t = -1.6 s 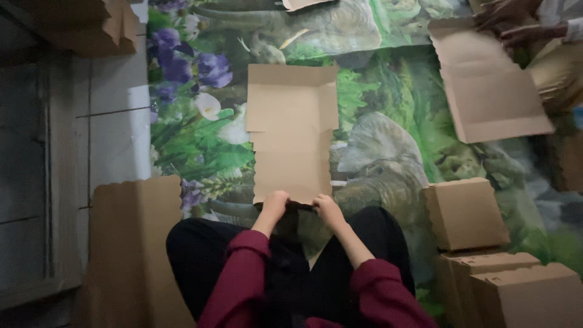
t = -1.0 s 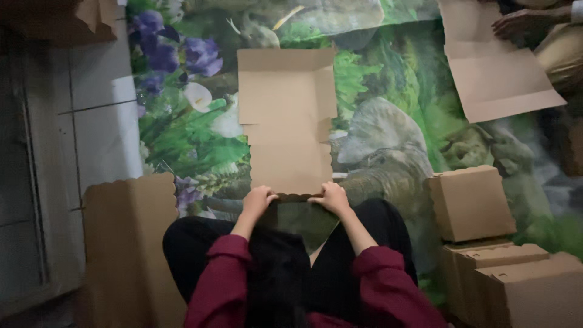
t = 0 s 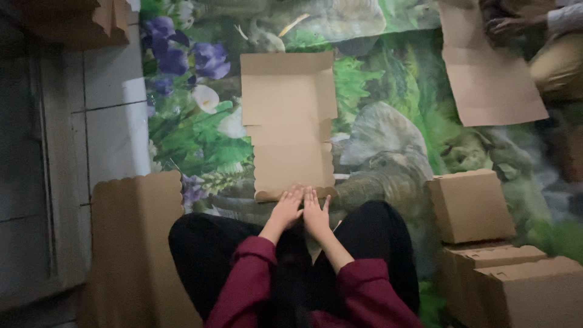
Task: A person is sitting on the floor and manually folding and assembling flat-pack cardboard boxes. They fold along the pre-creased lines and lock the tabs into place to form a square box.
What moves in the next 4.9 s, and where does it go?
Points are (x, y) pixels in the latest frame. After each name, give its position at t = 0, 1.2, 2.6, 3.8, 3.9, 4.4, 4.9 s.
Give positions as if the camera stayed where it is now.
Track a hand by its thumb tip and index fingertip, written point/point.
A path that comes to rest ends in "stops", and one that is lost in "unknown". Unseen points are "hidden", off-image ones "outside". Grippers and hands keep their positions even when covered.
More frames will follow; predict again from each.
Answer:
flat brown cardboard box blank: (291, 127) (296, 132) (252, 182) (260, 165) (261, 161) (266, 152) (267, 153)
left hand: (304, 211)/(303, 191) (262, 207)/(252, 194) (279, 218)/(278, 218) (287, 199)/(288, 199) (288, 194)/(291, 197) (315, 190)/(313, 193) (311, 204)/(309, 183)
right hand: (308, 213)/(308, 190) (325, 221)/(327, 198) (338, 206)/(349, 195) (321, 203)/(322, 200) (330, 201)/(331, 199) (329, 187)/(338, 184) (330, 189)/(339, 181)

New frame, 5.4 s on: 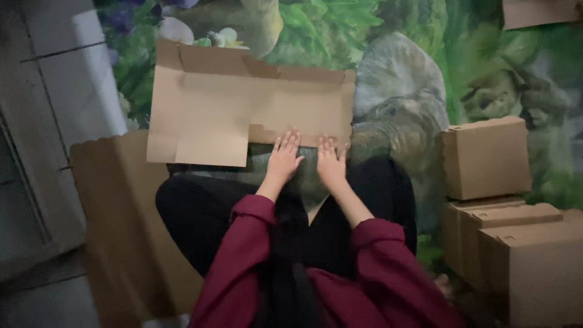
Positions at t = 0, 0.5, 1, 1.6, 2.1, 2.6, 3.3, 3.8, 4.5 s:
flat brown cardboard box blank: (252, 106) (253, 107) (253, 107) (252, 106) (272, 103) (289, 103) (317, 125) (318, 119) (317, 120)
left hand: (304, 158)/(299, 134) (287, 155)/(274, 134) (263, 139)/(254, 128) (168, 162)/(167, 159) (192, 159)/(190, 148) (238, 186)/(243, 169) (275, 173)/(266, 148) (265, 151)/(257, 146) (281, 159)/(275, 160)
right hand: (323, 159)/(321, 139) (341, 160)/(334, 139) (340, 163)/(335, 139) (328, 180)/(321, 161) (324, 178)/(319, 163) (295, 160)/(282, 149) (304, 157)/(311, 154) (303, 151)/(313, 147) (300, 177)/(288, 160)

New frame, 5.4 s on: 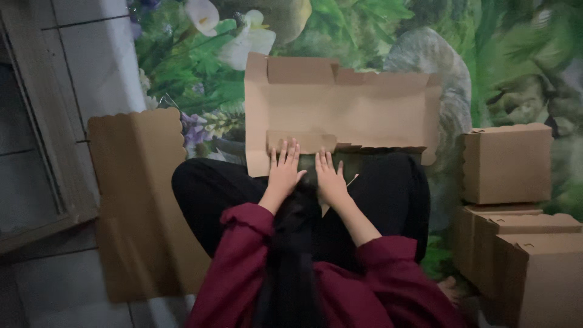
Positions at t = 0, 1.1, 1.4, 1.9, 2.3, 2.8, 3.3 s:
flat brown cardboard box blank: (340, 111) (336, 108) (337, 107) (334, 96) stops
left hand: (307, 172)/(299, 145) (269, 146)/(279, 136) (290, 154)/(287, 144) (275, 143)/(272, 136) (274, 144)/(269, 139) (273, 139)/(267, 136) (301, 161)/(301, 139)
right hand: (324, 186)/(317, 154) (317, 167)/(313, 158) (309, 151)/(307, 149) (313, 136)/(312, 129) (319, 143)/(325, 122) (319, 135)/(330, 126) (318, 135)/(332, 126)

